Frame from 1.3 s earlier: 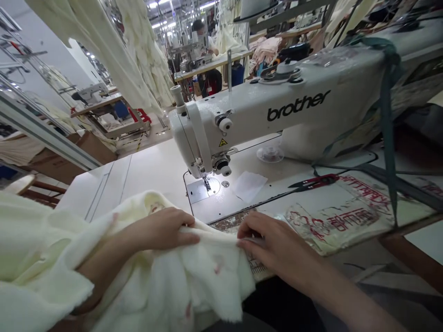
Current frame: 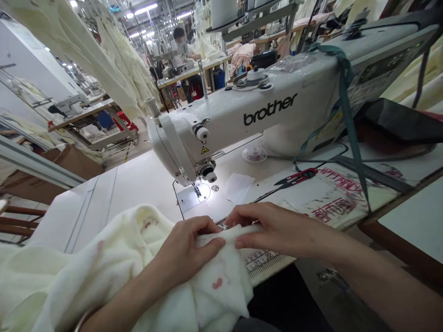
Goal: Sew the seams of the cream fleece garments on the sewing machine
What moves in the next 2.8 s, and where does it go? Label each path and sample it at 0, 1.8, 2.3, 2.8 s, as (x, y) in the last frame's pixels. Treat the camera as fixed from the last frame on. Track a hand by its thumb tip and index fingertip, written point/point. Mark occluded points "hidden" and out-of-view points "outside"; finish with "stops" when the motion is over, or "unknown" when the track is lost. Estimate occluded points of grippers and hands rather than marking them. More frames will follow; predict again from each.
cream fleece garment with pink prints: (145, 267) (147, 245) (143, 251) (146, 247)
left hand: (222, 240)/(219, 241) (190, 196)/(182, 195) (189, 193)/(188, 195) (189, 192)/(188, 194)
right hand: (238, 240)/(232, 233) (206, 187)/(209, 185) (203, 184)/(209, 187) (217, 213)/(202, 215)

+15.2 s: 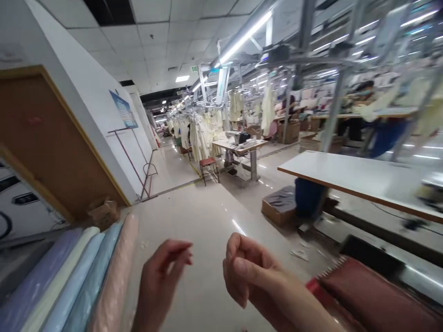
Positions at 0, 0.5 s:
left hand: (184, 254)/(185, 250) (183, 158)/(184, 157)
right hand: (234, 256)/(234, 261) (184, 157)/(185, 159)

